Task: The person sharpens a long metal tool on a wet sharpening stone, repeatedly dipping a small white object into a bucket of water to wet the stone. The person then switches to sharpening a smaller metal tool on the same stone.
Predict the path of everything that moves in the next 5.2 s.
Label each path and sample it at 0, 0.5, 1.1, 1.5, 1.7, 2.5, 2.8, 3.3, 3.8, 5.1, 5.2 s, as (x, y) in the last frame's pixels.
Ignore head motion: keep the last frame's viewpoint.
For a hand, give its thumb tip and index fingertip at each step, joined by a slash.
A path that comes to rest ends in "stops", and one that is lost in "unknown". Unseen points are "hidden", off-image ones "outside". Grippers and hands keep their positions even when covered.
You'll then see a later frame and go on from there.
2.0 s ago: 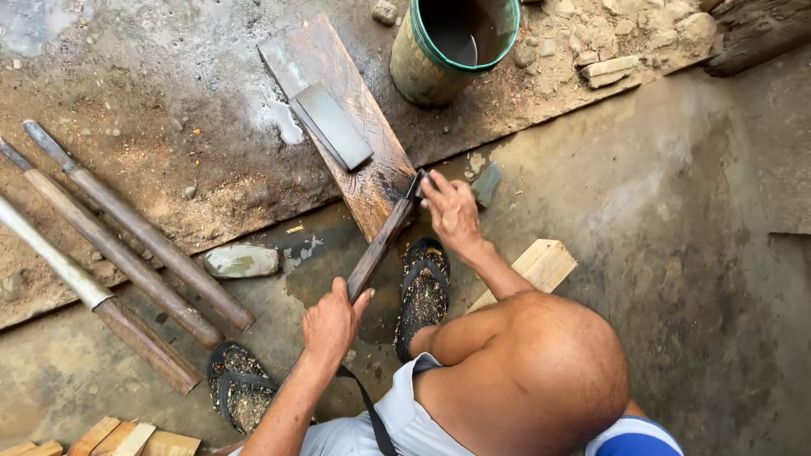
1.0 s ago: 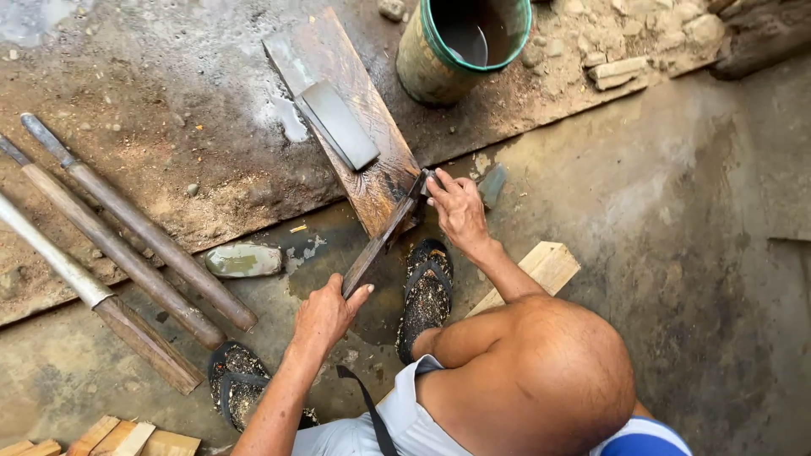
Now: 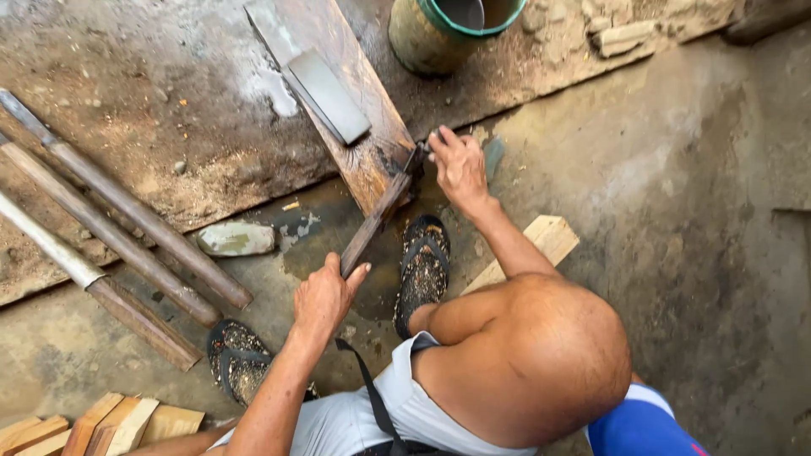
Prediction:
small grooved gray whetstone: (430, 143) (425, 160) (425, 153) (425, 150) (425, 148) hidden hidden (417, 166) hidden hidden hidden
right hand: (433, 163)/(430, 145) (431, 166)/(427, 147) (428, 168)/(425, 147) (426, 176)/(423, 156) (427, 168)/(424, 149) (425, 168)/(424, 149) (423, 170)/(421, 149) (424, 174)/(419, 153) stops

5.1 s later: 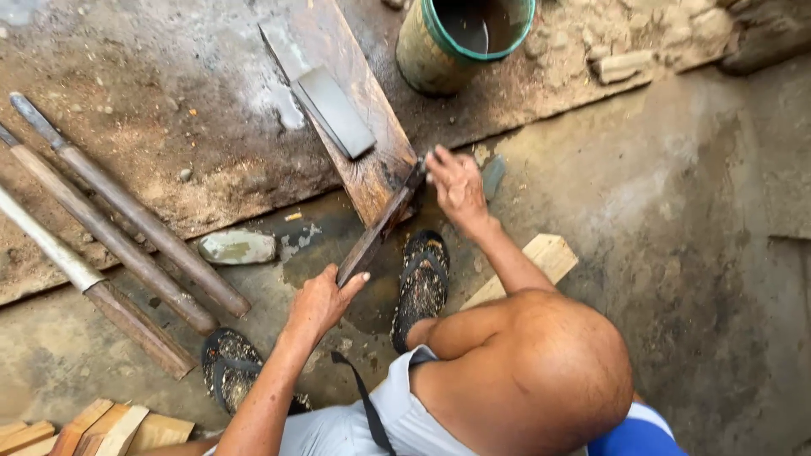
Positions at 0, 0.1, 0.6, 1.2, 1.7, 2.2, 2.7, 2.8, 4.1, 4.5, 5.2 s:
long chisel with dark squared wooden handle: (356, 255) (356, 252) (360, 254) (361, 250) (360, 252) (360, 251) (296, 228) (281, 226) (344, 259) (343, 258) (335, 258)
small grooved gray whetstone: hidden hidden (433, 160) (428, 163) (427, 161) (447, 153) (396, 151) (356, 126) (330, 112) stops
left hand: (365, 278)/(336, 284) (365, 275)/(335, 282) (369, 279)/(337, 286) (370, 275)/(338, 281) (368, 275)/(337, 282) (367, 277)/(335, 283) (316, 239)/(305, 260) (296, 239)/(290, 258) (347, 278)/(329, 293) (344, 279)/(327, 292) (342, 278)/(317, 287)
right hand: (428, 173)/(426, 156) (426, 179)/(426, 161) (436, 176)/(430, 158) (434, 177)/(434, 156) (431, 177)/(429, 158) (444, 172)/(444, 155) (398, 159)/(400, 138) (359, 139)/(362, 115) (433, 168)/(427, 157) (427, 174)/(425, 157) (466, 163)/(471, 153)

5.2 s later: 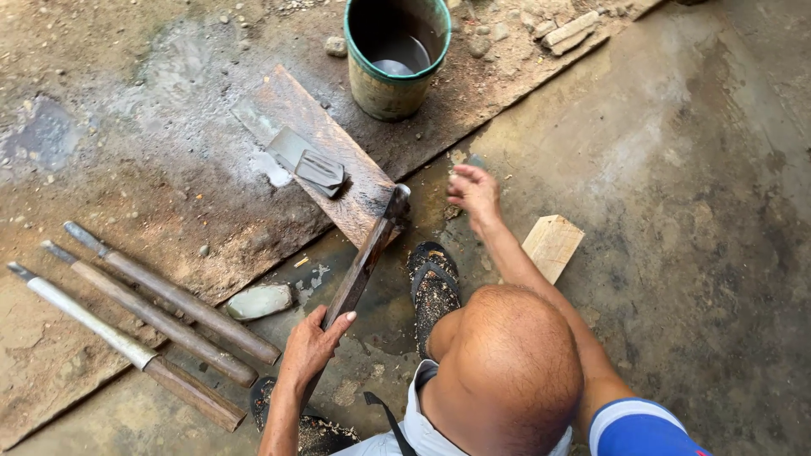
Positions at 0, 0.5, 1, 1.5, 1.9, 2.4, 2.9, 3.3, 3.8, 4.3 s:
long chisel with dark squared wooden handle: (345, 298) (314, 297) (329, 299) (332, 291) (343, 303) (346, 289) stops
chunky greenish-gray whetstone block: (475, 166) (472, 176) (467, 180) (402, 21) (390, 19) (379, 18) (393, 160) (389, 156) (390, 149) (389, 161)
left hand: (352, 315)/(337, 327) (323, 313)/(313, 322) (334, 318)/(318, 326) (339, 309)/(322, 321) (347, 316)/(339, 325) (356, 304)/(341, 314) (360, 294)/(341, 311) (361, 294)/(336, 309) (360, 299)/(334, 312) (360, 304)/(333, 315)
right hand: (452, 179)/(455, 168) (455, 183)/(489, 162) (457, 186)/(494, 168) (408, 52)/(418, 38) (402, 96)/(403, 88) (395, 27)/(396, 35) (397, 183)/(404, 169) (392, 181)/(409, 159) (396, 176)/(410, 156) (393, 186)/(407, 162)

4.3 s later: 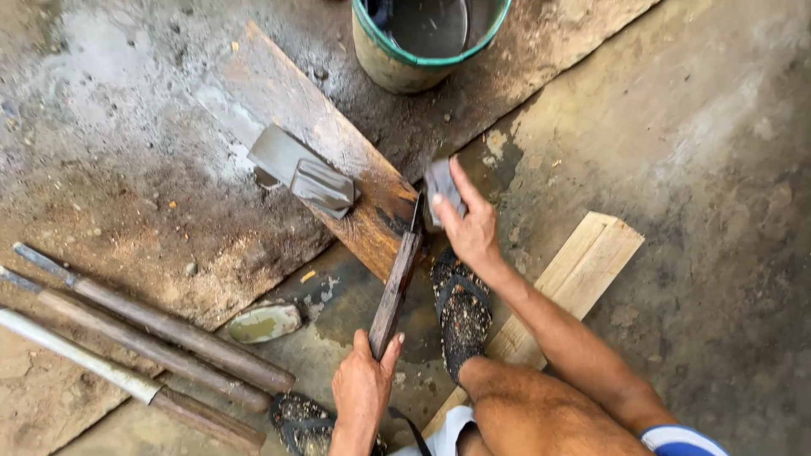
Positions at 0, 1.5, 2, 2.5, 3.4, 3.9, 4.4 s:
chunky greenish-gray whetstone block: (442, 191) (449, 198) (456, 180) (451, 202) (460, 179) (455, 193) (454, 193)
left hand: (399, 341)/(368, 347) (408, 344)/(385, 346) (406, 344)/(377, 344) stops
right hand: (437, 195)/(455, 155) (452, 200)/(469, 165) (454, 194)/(469, 162) (452, 199)/(471, 166) (456, 194)/(476, 160) (454, 202)/(472, 167) (453, 202)/(471, 170)

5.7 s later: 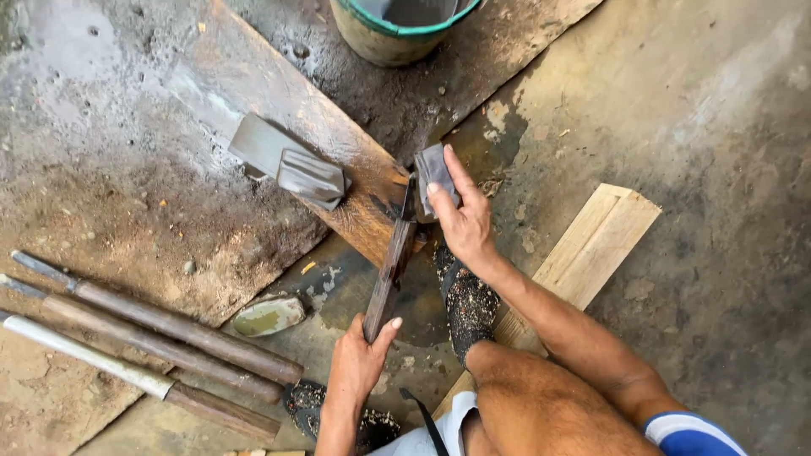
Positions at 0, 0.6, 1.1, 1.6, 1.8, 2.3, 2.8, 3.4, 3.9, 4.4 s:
chunky greenish-gray whetstone block: (435, 180) (430, 176) (431, 164) (429, 183) (427, 153) (426, 184) (427, 165) (430, 179) (431, 164) (426, 178)

